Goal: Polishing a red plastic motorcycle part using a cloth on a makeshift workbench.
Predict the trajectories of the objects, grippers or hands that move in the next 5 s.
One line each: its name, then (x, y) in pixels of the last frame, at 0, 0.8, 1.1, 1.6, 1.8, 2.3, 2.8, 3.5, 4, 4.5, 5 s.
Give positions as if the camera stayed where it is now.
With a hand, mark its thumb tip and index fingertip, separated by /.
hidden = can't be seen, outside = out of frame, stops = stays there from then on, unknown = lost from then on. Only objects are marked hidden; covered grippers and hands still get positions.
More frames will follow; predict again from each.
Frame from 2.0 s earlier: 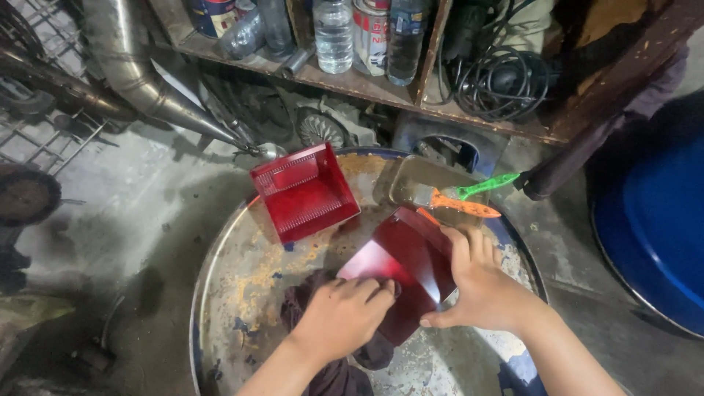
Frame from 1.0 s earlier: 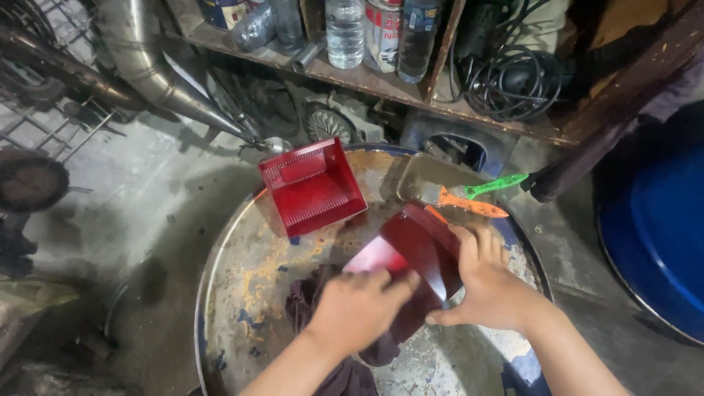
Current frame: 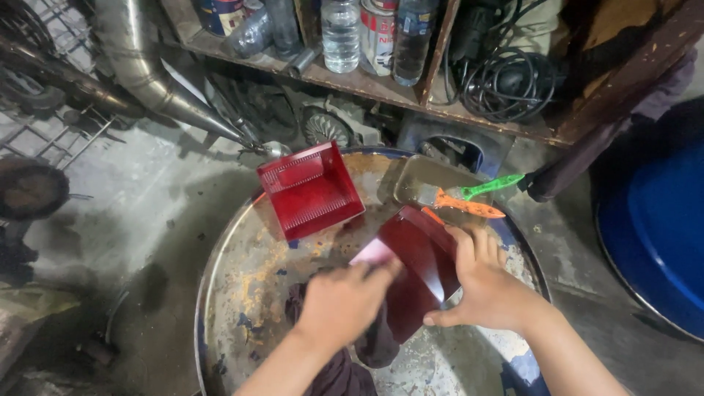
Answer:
dark purple cloth: (343, 341) (331, 325) (342, 341) (337, 338) (332, 330) (337, 336) (342, 335) (331, 325) stops
left hand: (383, 276)/(393, 262) (405, 315)/(414, 312) (391, 299)/(394, 294) (394, 323)/(395, 312) (387, 332)/(392, 335) (370, 330)/(383, 331) (393, 297)/(399, 300) (405, 320)/(409, 312) (409, 312)/(406, 295) (404, 309)/(412, 293) (410, 321)/(419, 313)

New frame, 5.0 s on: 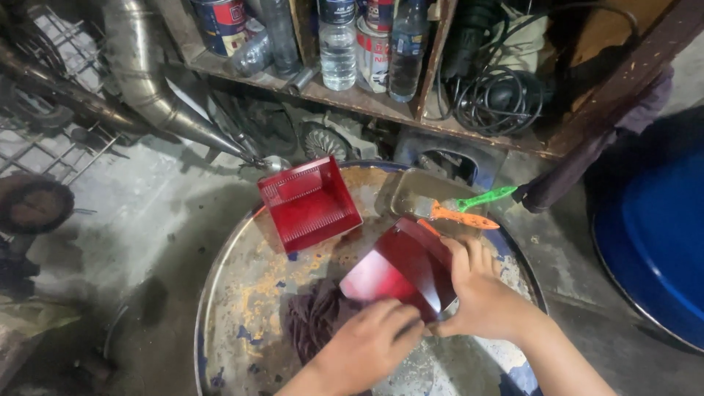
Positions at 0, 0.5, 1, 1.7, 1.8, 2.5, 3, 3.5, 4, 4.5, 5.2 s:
dark purple cloth: (328, 332) (329, 331) (328, 330) (344, 348) (343, 345) (330, 331) (330, 333) (332, 335) (331, 334) (332, 336) (337, 344)
left hand: (409, 331)/(417, 323) (405, 337)/(425, 328) (412, 339)/(416, 345) (385, 309)/(387, 295) (377, 309)/(385, 294) (407, 332)/(412, 334) (402, 333)/(415, 320) (399, 321)/(417, 307) (400, 328)/(415, 310) (402, 326)/(415, 314) (394, 303)/(401, 299)

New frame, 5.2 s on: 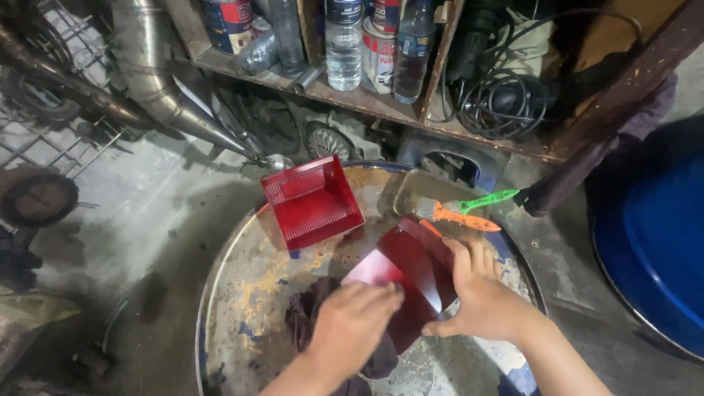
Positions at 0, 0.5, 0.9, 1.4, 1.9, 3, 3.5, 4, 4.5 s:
left hand: (396, 303)/(403, 299) (399, 303)/(404, 290) (383, 289)/(385, 274) (387, 292)/(392, 279) (387, 291)/(392, 277) (392, 305)/(400, 289) (402, 306)/(400, 293) (395, 301)/(394, 273) (390, 294)/(393, 270)

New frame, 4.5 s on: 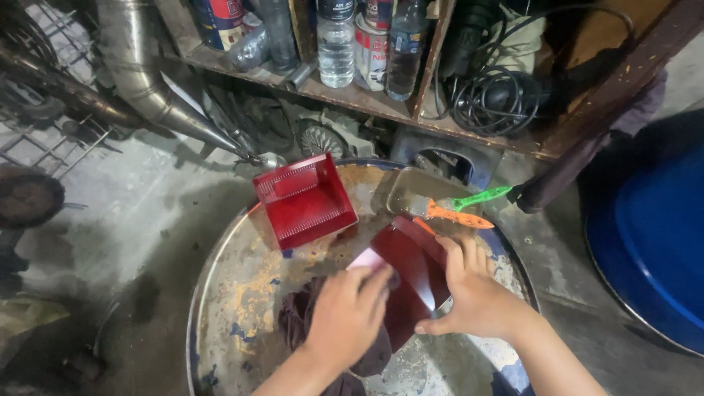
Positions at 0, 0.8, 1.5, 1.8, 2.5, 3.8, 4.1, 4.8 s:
left hand: (384, 292)/(387, 268) (393, 300)/(394, 280) (397, 291)/(396, 304) (383, 292)/(387, 271) (388, 307)/(389, 286) (370, 278)/(368, 259) (390, 321)/(416, 306) (373, 285)/(384, 259)

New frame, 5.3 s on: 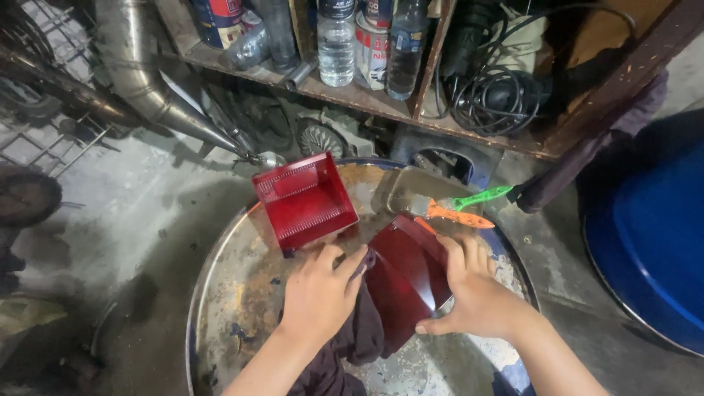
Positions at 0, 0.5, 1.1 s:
left hand: (355, 271)/(362, 249) (373, 288)/(385, 271) (391, 298)/(387, 294)

